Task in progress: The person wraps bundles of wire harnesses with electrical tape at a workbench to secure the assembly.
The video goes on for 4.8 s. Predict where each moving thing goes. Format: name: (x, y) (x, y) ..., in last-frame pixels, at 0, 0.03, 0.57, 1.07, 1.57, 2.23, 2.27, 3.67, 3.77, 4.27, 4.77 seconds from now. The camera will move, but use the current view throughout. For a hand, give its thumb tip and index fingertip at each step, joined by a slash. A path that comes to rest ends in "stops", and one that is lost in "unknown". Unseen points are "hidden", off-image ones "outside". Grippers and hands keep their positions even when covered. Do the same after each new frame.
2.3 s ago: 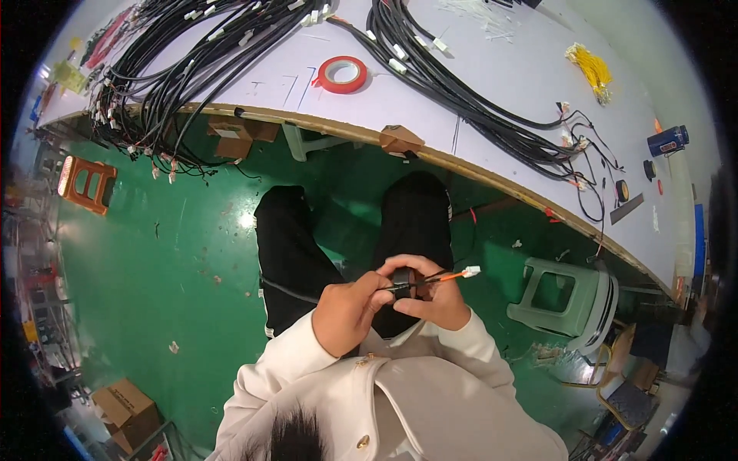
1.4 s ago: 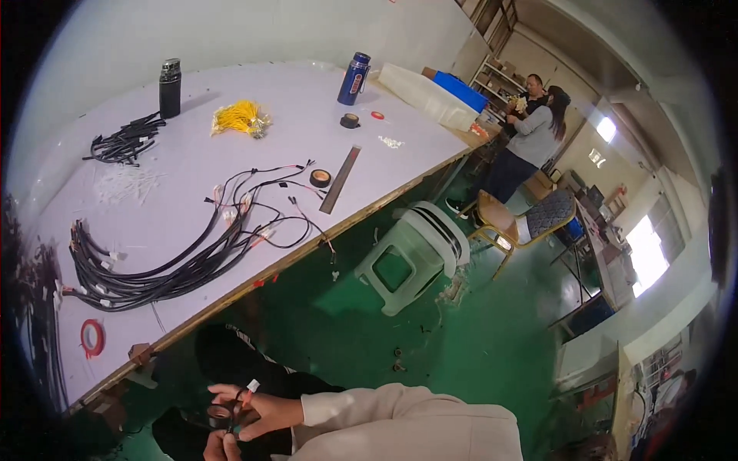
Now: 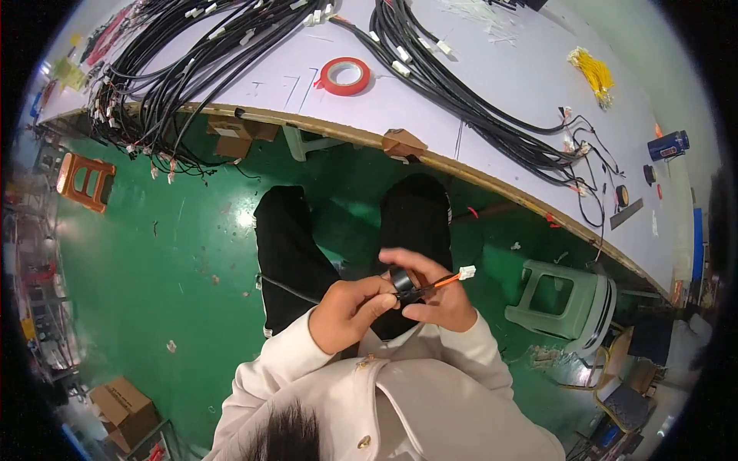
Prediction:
black electrical tape roll: (401, 281) (402, 285) (421, 298) (396, 267) hidden hidden hidden (485, 120) (485, 121) (486, 128) (486, 136)
black wire harness with white connectors: (329, 303) (329, 303) (326, 287) (325, 299) (377, 268) (317, 218) (321, 221) (334, 245) (334, 246) (347, 254) (346, 250)
left hand: (391, 300)/(391, 305) (391, 301)/(391, 307) (391, 290)/(394, 278) (380, 283)/(385, 293) (380, 272)/(374, 262) (307, 216)/(305, 208) (314, 221)/(315, 213) (330, 247)/(336, 254) (332, 248)/(338, 254) (344, 258)/(351, 264) (342, 252)/(349, 258)
right hand: (407, 312)/(400, 262) (406, 315)/(395, 267) (420, 309)/(407, 287) (401, 304)/(405, 249) (383, 273)/(377, 266) (388, 298)/(386, 301) (397, 292)/(396, 295) (450, 137)/(454, 134) (450, 137)/(455, 134) (444, 136)/(454, 130) (437, 141)/(461, 118)

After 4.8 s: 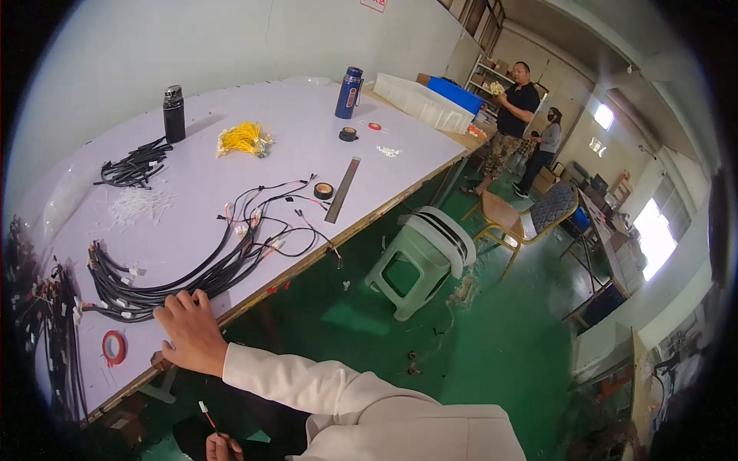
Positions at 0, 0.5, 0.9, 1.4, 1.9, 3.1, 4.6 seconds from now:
black electrical tape roll: (178, 314) (182, 319) (176, 329) (207, 205) (202, 225) stops
black wire harness with white connectors: (219, 434) (218, 435) (211, 441) (190, 455) (174, 449) (233, 418) (49, 366)
left hand: (219, 438)/(227, 436) (218, 439)/(226, 438) (210, 443)/(217, 445) (185, 458)/(192, 457) (178, 457)/(189, 458) unknown
right hand: (173, 339)/(165, 316) (194, 340)/(185, 320) (190, 346)/(183, 331) (209, 220)/(211, 211) (188, 342)/(180, 326) (262, 407)/(255, 400) (68, 239)/(50, 236)

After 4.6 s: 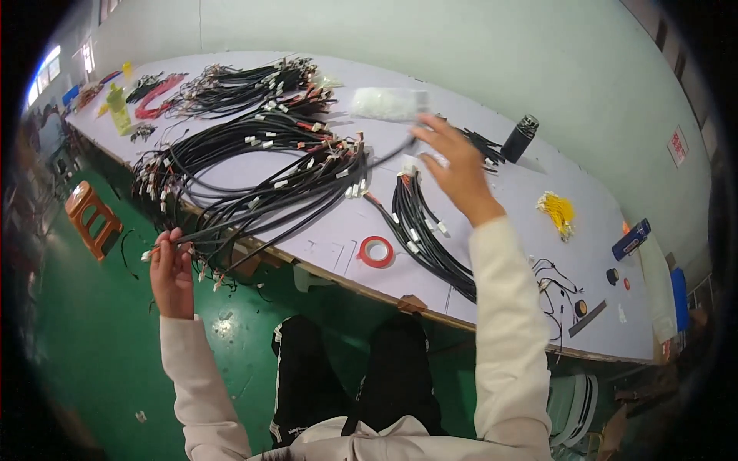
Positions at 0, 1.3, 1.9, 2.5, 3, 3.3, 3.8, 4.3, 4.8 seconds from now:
black wire harness with white connectors: hidden (437, 187) (400, 376) (453, 332) (457, 369) (376, 389) (350, 407) (344, 388) (317, 383)
left hand: (166, 250)/(171, 241) (275, 309)/(281, 296) (369, 317)/(409, 309) (279, 303)/(296, 304) (236, 299)/(250, 309) (230, 325)/(239, 335) (225, 345)/(231, 346) (239, 350)/(238, 350) (339, 350)/(339, 352)
right hand: (437, 161)/(426, 141) (451, 195)/(458, 200) (461, 399)/(473, 393) (563, 328)/(568, 319) (601, 339)/(606, 335) (478, 402)/(477, 397) (439, 418)/(434, 416) (459, 403)/(460, 404) (423, 386)/(426, 371)

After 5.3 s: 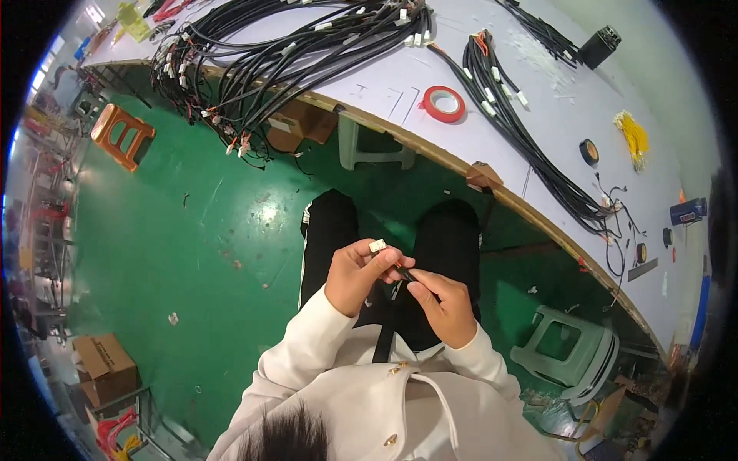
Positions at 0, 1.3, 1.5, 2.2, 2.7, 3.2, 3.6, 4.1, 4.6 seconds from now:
black wire harness with white connectors: (405, 274) (453, 247) (445, 230) (437, 211) (461, 250) (512, 279) (565, 350) (412, 238) (417, 256)
left hand: (393, 250)/(397, 259) (440, 250)/(456, 241) (435, 227)/(462, 222) (435, 222)/(445, 217) (462, 259)/(464, 263) (516, 286)/(510, 293) (565, 370)/(558, 368) (437, 229)/(450, 246) (419, 245)/(431, 251)
right hand: (414, 287)/(412, 271) (461, 254)/(447, 256) (449, 245)/(433, 237) (453, 194)/(448, 203) (473, 239)/(473, 254) (524, 277)/(521, 285) (488, 326)/(463, 291) (387, 304)/(393, 273) (582, 155)/(588, 130)

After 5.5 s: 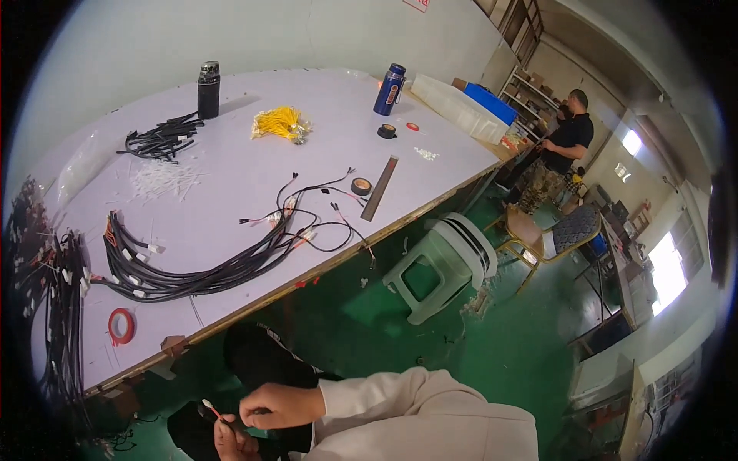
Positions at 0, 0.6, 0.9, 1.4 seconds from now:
black electrical tape roll: (258, 413) (274, 426) (269, 422) (283, 423)
black wire harness with white connectors: (228, 429) (246, 428) (251, 433) (253, 435)
left hand: (220, 422)/(230, 414) (242, 431)/(252, 416) (272, 432)/(255, 416) (263, 429)/(263, 418)
right hand: (251, 423)/(253, 423) (282, 424)/(248, 410) (283, 433)/(245, 401) (294, 440)/(256, 401)

